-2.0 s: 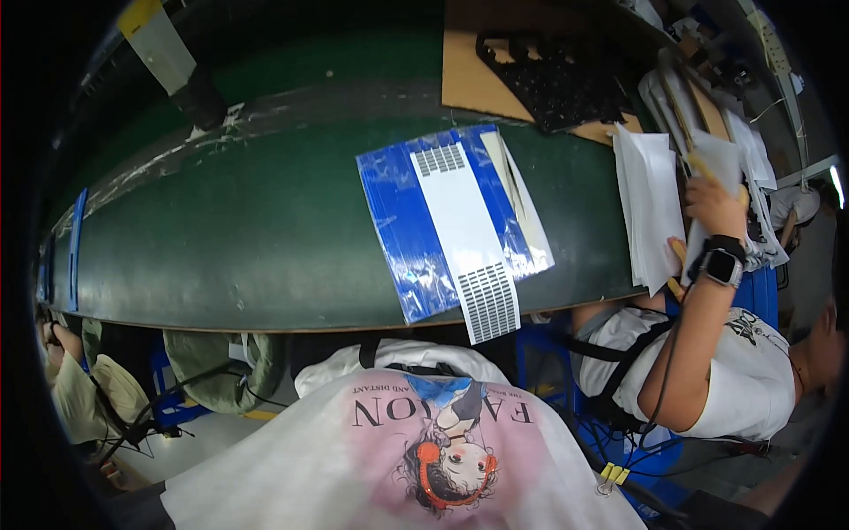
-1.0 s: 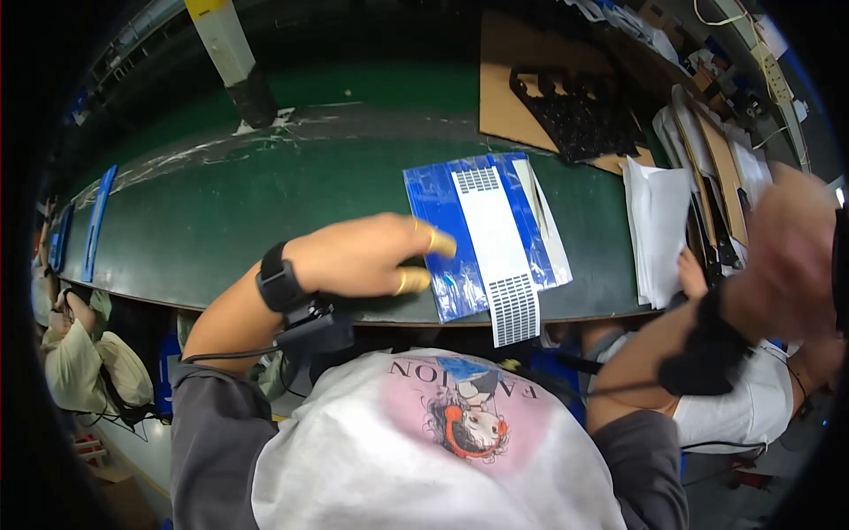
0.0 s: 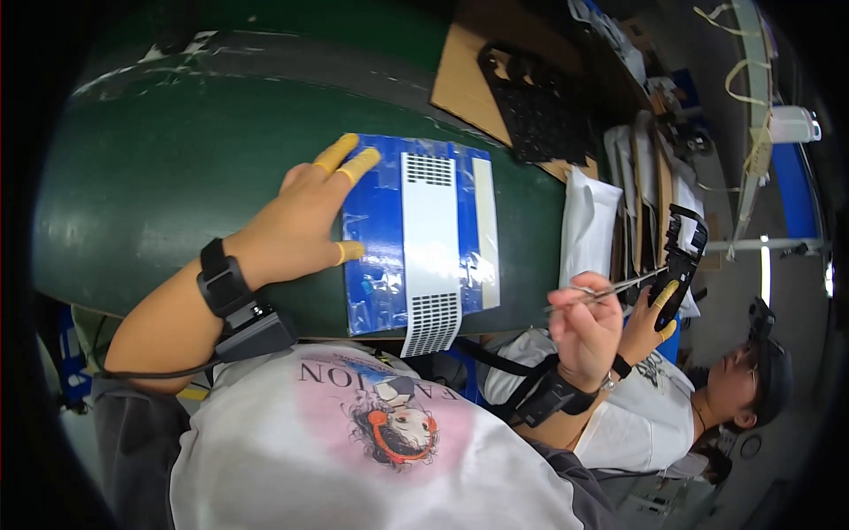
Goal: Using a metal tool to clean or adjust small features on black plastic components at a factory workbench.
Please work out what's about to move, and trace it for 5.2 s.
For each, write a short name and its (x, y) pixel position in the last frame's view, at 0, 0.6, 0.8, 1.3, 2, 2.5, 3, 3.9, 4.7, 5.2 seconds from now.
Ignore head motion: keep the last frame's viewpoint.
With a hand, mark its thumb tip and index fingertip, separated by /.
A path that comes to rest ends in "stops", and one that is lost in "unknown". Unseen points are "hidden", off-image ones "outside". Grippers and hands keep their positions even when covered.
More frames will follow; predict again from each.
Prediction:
metal tweezers: (608, 290) (642, 364) (611, 326) (511, 179) (509, 179) (568, 186) (585, 186) (469, 214) (470, 216) (473, 210)
black plastic housing: (515, 106) (515, 106) (515, 106) (515, 106) (515, 106) (515, 106) (492, 77) (411, 175) (410, 183) (413, 177)
left hand: (350, 250)/(374, 156) (341, 230)/(368, 157) (352, 236)/(375, 169) (362, 256)/(384, 181) unknown
right hand: (575, 309)/(579, 280) (600, 352)/(597, 344) (575, 316)/(576, 298) (498, 168)/(493, 158) (487, 170)/(486, 165) (557, 167)/(550, 158) (586, 169)/(576, 159) (459, 217)/(475, 194) (462, 210)/(473, 188) (466, 205)/(475, 184)

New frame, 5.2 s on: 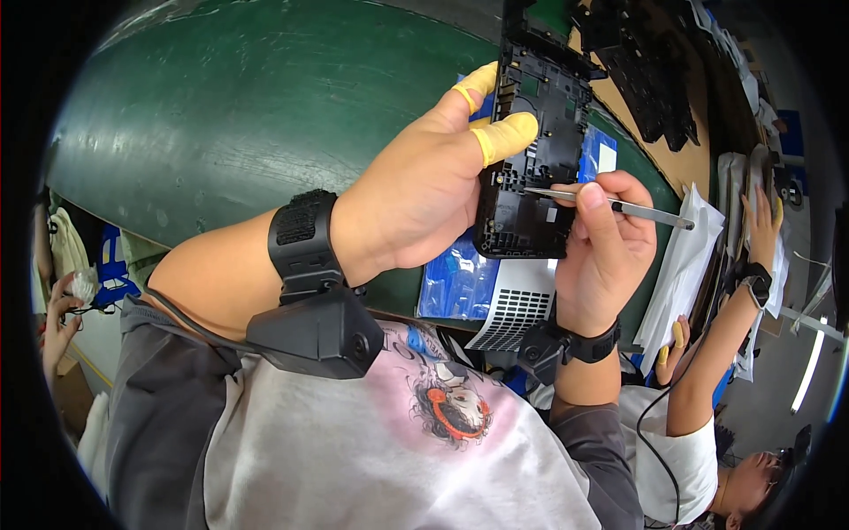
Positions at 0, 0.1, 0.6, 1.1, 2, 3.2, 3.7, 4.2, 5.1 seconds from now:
metal tweezers: (610, 205) (611, 204) (608, 203) (607, 203) (634, 177) (621, 187) (614, 186) (608, 182) (679, 238)
black plastic housing: (537, 140) (536, 142) (535, 143) (534, 143) (495, 51) (540, 151) (535, 154) (526, 152) outside
left hand: (539, 118)/(534, 77) (539, 119)/(534, 77) (527, 116)/(536, 80) (534, 126)/(535, 81) outside (516, 99)/(532, 82) (519, 103)/(532, 82) (507, 103)/(526, 81) (610, 46)/(570, 28)
right hand: (593, 194)/(607, 171) (595, 193)/(606, 170) (589, 192)/(600, 170) (585, 189)/(599, 171) (618, 155)/(615, 153) (613, 163)/(614, 146) (606, 162)/(608, 146) (598, 157)/(601, 142) (677, 209)/(674, 205)

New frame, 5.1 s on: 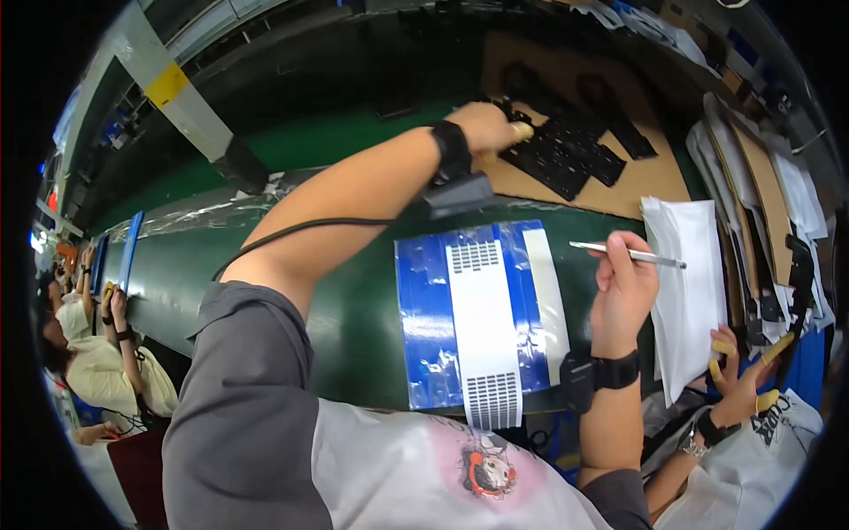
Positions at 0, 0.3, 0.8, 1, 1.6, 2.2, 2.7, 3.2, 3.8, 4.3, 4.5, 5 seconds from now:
metal tweezers: (629, 253) (604, 235) (533, 234) (539, 239) (528, 251) (479, 309) (476, 309) (481, 303) (579, 315) (597, 486) (483, 527) outside
black plastic housing: (547, 156) (490, 149) (393, 246) (397, 252) (407, 285) (407, 304) (405, 304) (407, 298) (394, 268) (404, 272) (406, 269) (405, 277)
left hand: (506, 132)/(476, 139) (463, 115)/(462, 111) (369, 210)/(392, 212) (371, 224)/(395, 217) (385, 249)/(412, 229) (381, 271)/(408, 251) (382, 274)/(409, 254) (406, 300)/(410, 252) (409, 311)/(397, 227) (395, 283)/(399, 227) (394, 272)/(400, 221) (388, 263)/(400, 225)
right hand: (609, 231)/(608, 228) (586, 224)/(582, 219) (505, 231)/(508, 230) (517, 233)/(518, 229) (520, 239)/(518, 228) (464, 306)/(468, 285) (463, 304)/(467, 285) (463, 300)/(466, 281) (535, 336)/(527, 317) (510, 497)/(500, 469) outside/(489, 526) outside

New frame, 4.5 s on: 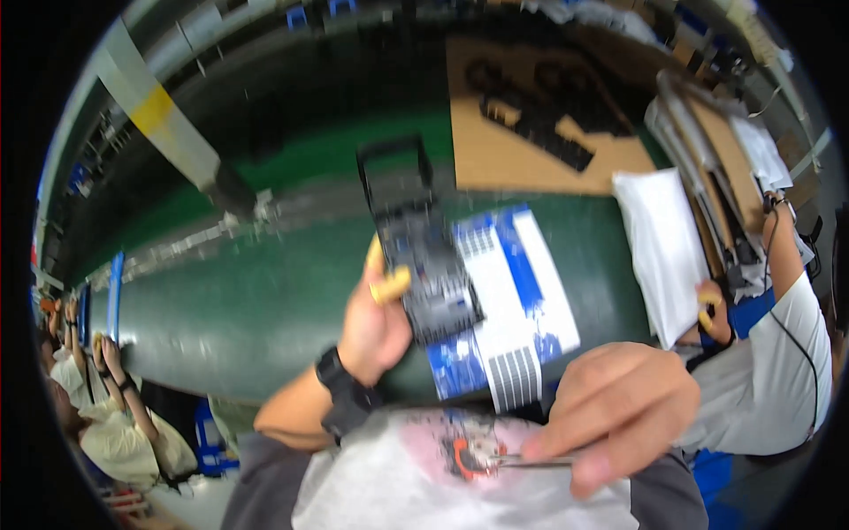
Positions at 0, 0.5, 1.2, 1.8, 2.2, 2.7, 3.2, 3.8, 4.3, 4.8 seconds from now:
metal tweezers: (564, 462) (448, 512) hidden hidden (517, 239) (511, 218) (514, 216) (495, 267) (494, 274) (490, 274)
black plastic housing: (424, 262) (425, 267) (424, 266) (419, 267) (389, 257) (390, 260) (402, 261) (435, 300) (432, 305) (427, 304)
left hand: (410, 269)/(403, 222) (400, 263)/(405, 226) (404, 258)/(409, 223) (404, 255)/(409, 223) (371, 240)/(374, 206) (360, 234)/(370, 212) (361, 225)/(401, 222) (408, 269)/(416, 262) (408, 273)/(416, 261) (405, 285)/(411, 265)
right hand: (570, 475)/(572, 455) (487, 508)/(514, 503) (527, 501)/(550, 496) (676, 270)/(666, 266) (508, 246)/(493, 231) (487, 217)/(485, 207) (490, 216)/(490, 203) (485, 257)/(480, 237) (480, 264)/(480, 243) (477, 264)/(477, 239)

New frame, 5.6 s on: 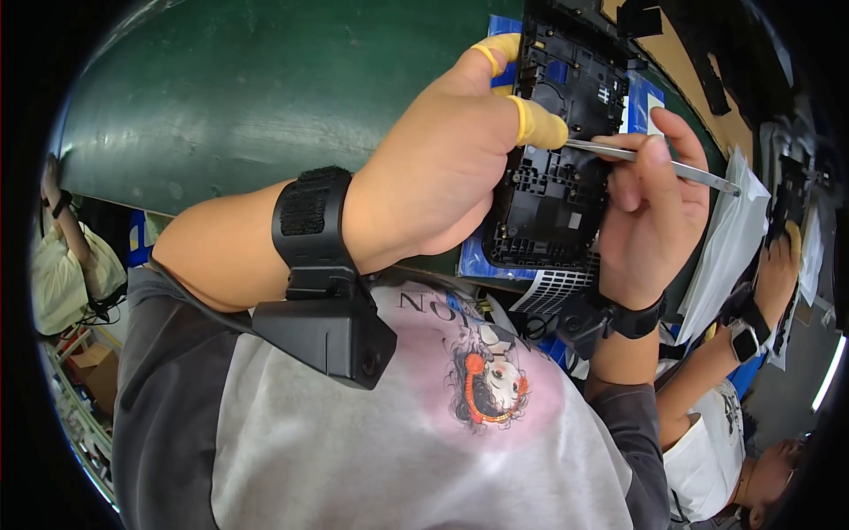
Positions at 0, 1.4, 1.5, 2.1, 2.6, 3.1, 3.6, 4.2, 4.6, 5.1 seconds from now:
metal tweezers: (653, 162) (706, 148) (713, 137) (684, 135) (685, 132) (695, 137) (661, 166) (655, 161) (661, 159) (686, 132)
black plastic housing: (703, 69) outside outside (537, 63) (561, 90) (568, 90) (572, 109) (570, 103) (571, 100) (553, 50)
left hand: (561, 117)/(558, 61) outside outside outside (554, 18)/(549, 16) (554, 16)/(558, 12) (544, 24)/(557, 21) (540, 20)/(553, 18) (576, 83)/(550, 16) outside
right hand: (658, 142)/(655, 108) (692, 125)/(672, 115) (696, 112)/(681, 104) (670, 117)/(666, 112) (671, 113)/(666, 108) (695, 123)/(684, 108) (653, 145)/(652, 120) (646, 141)/(646, 117) (649, 139)/(650, 116) (670, 109)/(665, 101)

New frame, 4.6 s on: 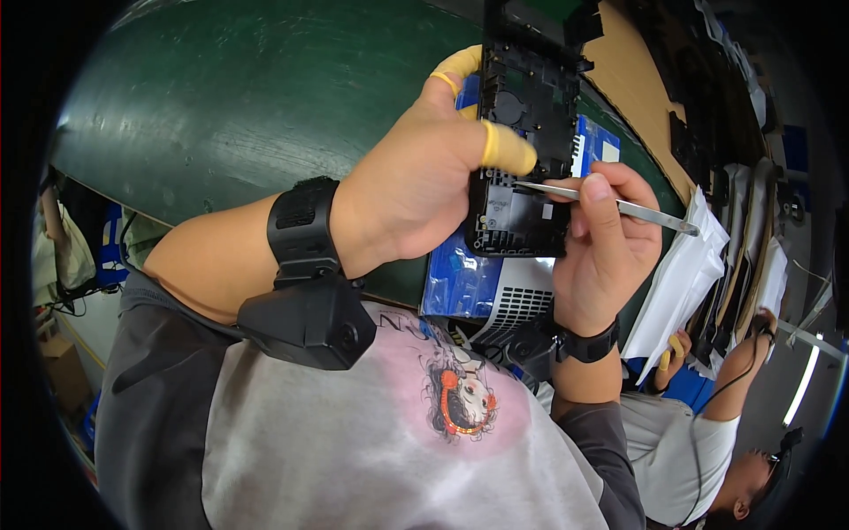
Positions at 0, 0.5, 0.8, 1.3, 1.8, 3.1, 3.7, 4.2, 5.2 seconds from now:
metal tweezers: (606, 201) (641, 173) (636, 171) (634, 171) (637, 171) (650, 175) (670, 197) (696, 228) (634, 168)
black plastic housing: (525, 146) (508, 100) (487, 102) (496, 116) (508, 121) (538, 157) hidden hidden hidden
black plastic housing: (685, 139) (685, 139) (685, 139) (685, 139) (685, 139) (685, 139) (685, 139) (682, 152) (506, 59)
left hand: (526, 132)/(514, 65) (521, 24)/(520, 7) (444, 24)/(489, 40) (467, 42)/(490, 38) (491, 51)/(501, 41) (539, 146)/(525, 77) (637, 3)/outside (656, 122)/(650, 106) outside
right hand: (595, 183)/(599, 161) (626, 152)/(622, 144) (617, 150)/(614, 142) (613, 149)/(612, 138) (627, 153)/(621, 141) (648, 157)/(640, 139) (677, 182)/(668, 176) (695, 203)/(691, 204) (610, 151)/(611, 148)

